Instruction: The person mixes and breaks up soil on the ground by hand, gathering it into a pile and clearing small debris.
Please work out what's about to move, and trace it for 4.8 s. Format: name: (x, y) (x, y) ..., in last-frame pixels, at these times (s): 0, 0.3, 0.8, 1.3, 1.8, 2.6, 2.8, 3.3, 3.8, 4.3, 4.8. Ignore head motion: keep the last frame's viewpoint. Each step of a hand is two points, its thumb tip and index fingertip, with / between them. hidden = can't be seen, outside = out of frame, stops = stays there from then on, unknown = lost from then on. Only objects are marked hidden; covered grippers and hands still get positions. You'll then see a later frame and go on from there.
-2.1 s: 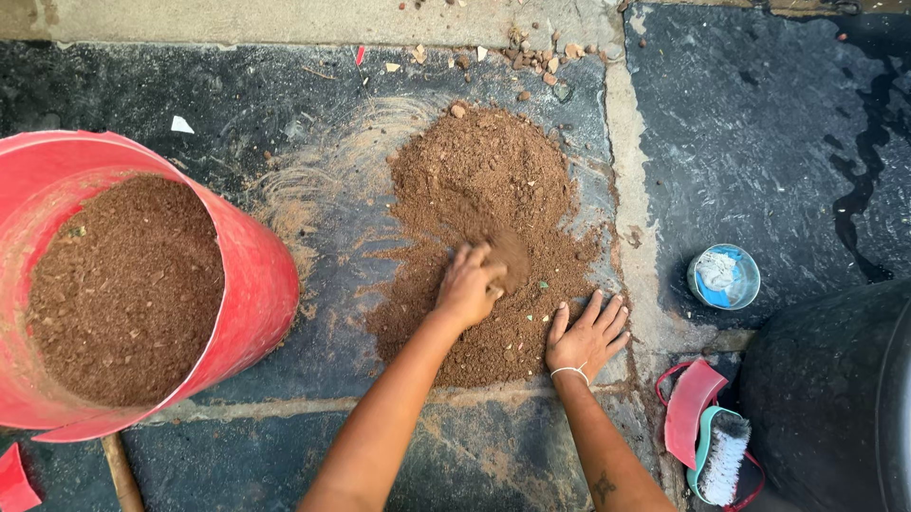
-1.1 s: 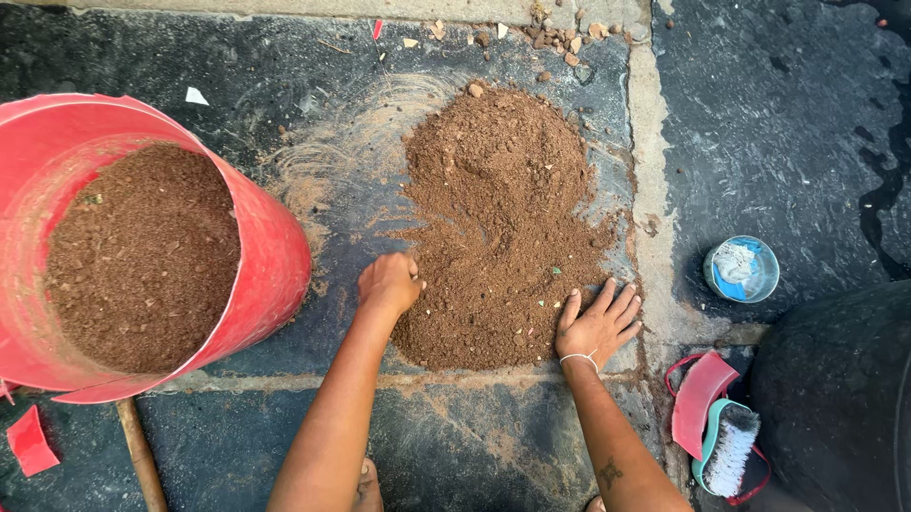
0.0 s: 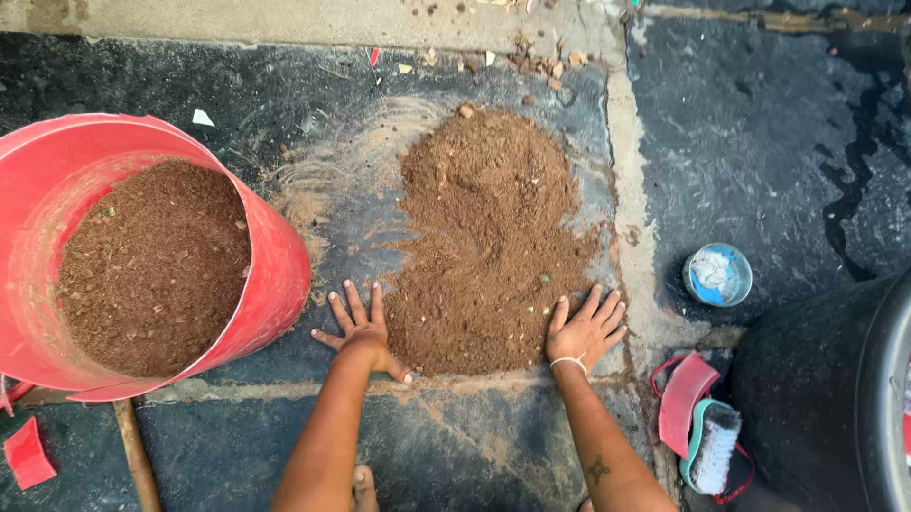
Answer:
right hand: (563, 298)/(600, 287) (567, 281)/(596, 265) (417, 297)/(432, 276) (527, 294)/(517, 276) (506, 277)/(502, 266) (471, 313)/(479, 299) (491, 301)/(491, 295) (517, 271)/(519, 265) (580, 287)/(584, 286) (565, 320)/(572, 309) (570, 305)/(575, 303)

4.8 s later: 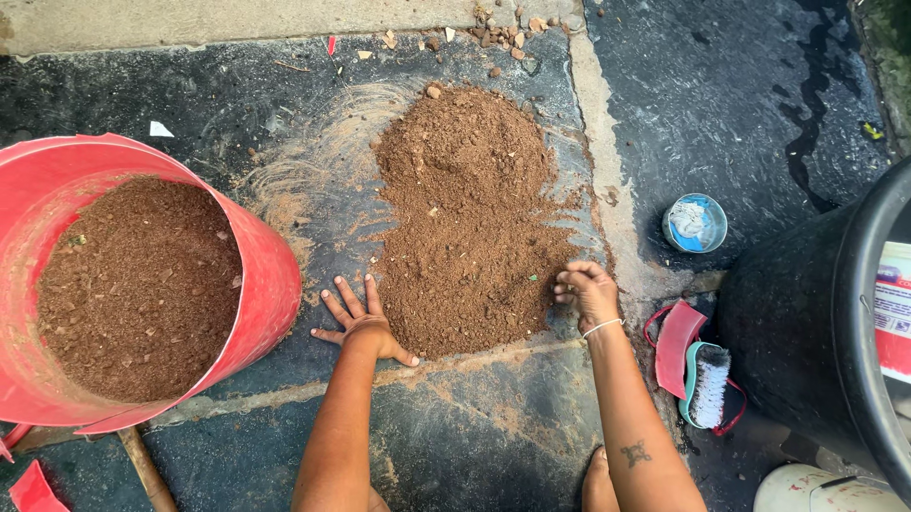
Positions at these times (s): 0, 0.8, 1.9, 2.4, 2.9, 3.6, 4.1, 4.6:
right hand: (563, 274)/(568, 271) (558, 293)/(564, 282) (514, 223)/(519, 189) (507, 289)/(479, 282) (487, 235)/(482, 227) (490, 286)/(467, 282) (507, 257)/(502, 252) (490, 269)/(495, 258)

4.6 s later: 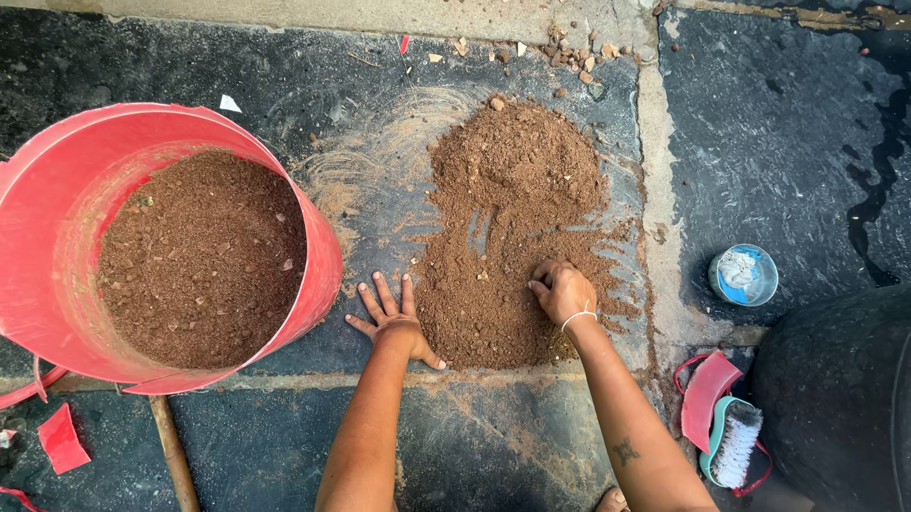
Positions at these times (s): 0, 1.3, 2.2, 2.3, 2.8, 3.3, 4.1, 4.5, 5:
right hand: (533, 285)/(539, 275) (533, 249)/(534, 265) (488, 277)/(487, 272) (485, 283)/(484, 273) (500, 258)/(499, 257) (479, 253)/(477, 255) (491, 144)/(494, 116) (428, 267)/(422, 253) (496, 281)/(481, 269)

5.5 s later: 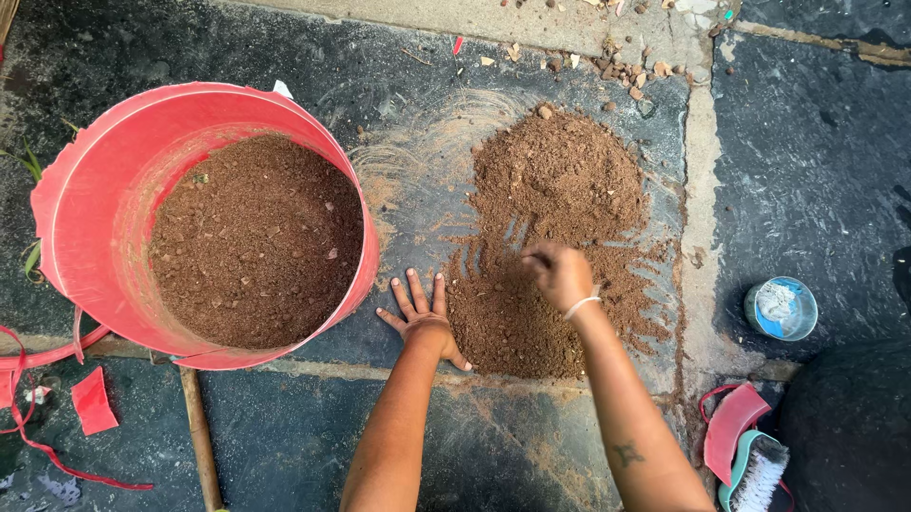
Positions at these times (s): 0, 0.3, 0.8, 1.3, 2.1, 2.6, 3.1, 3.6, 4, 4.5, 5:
right hand: (526, 264)/(516, 259) (458, 285)/(454, 276) (568, 186)/(564, 180) (453, 293)/(451, 283) (593, 265)/(609, 257) (484, 333)/(486, 304) (595, 306)/(579, 292) (582, 304)/(577, 292) (549, 315)/(550, 307) (577, 293)/(573, 287) (555, 323)/(554, 317)

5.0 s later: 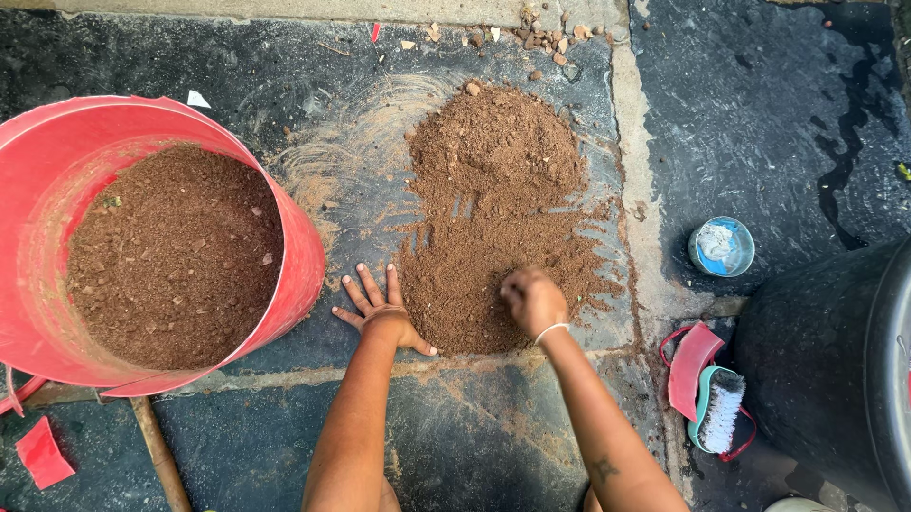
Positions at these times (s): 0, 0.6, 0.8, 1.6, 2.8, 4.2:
left hand: (435, 352)/(386, 264) (439, 352)/(390, 265) (438, 352)/(389, 265) (435, 356)/(386, 268) (432, 352)/(383, 265) (430, 350)/(386, 317)
right hand: (510, 295)/(509, 290) (594, 276)/(593, 270) (590, 291)/(593, 286) (562, 198)/(551, 219) (508, 264)/(513, 247) (516, 199)/(507, 182)

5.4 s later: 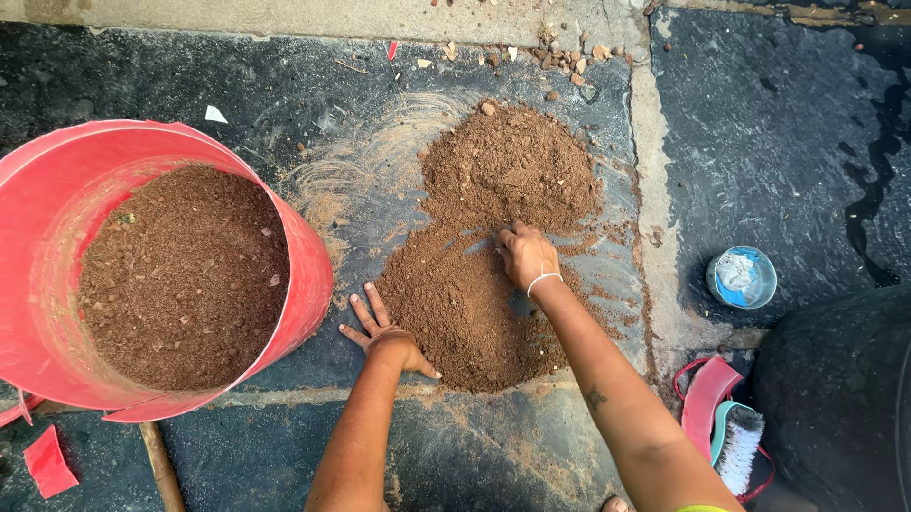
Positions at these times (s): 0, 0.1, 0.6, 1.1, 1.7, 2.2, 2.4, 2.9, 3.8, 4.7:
left hand: (438, 375)/(396, 338) (439, 376)/(396, 338) (436, 376)/(391, 335) (437, 376)/(392, 337) (407, 347)/(397, 309) (492, 282)/(500, 272) (491, 281)/(497, 273) (440, 168)/(418, 150) (466, 304)/(479, 292) (459, 228)/(466, 224)
right hand: (506, 249)/(501, 242) (508, 252)/(504, 245) (518, 195)/(514, 188) (515, 291)/(485, 264) (583, 315)/(594, 301) (580, 300)/(610, 292) stops

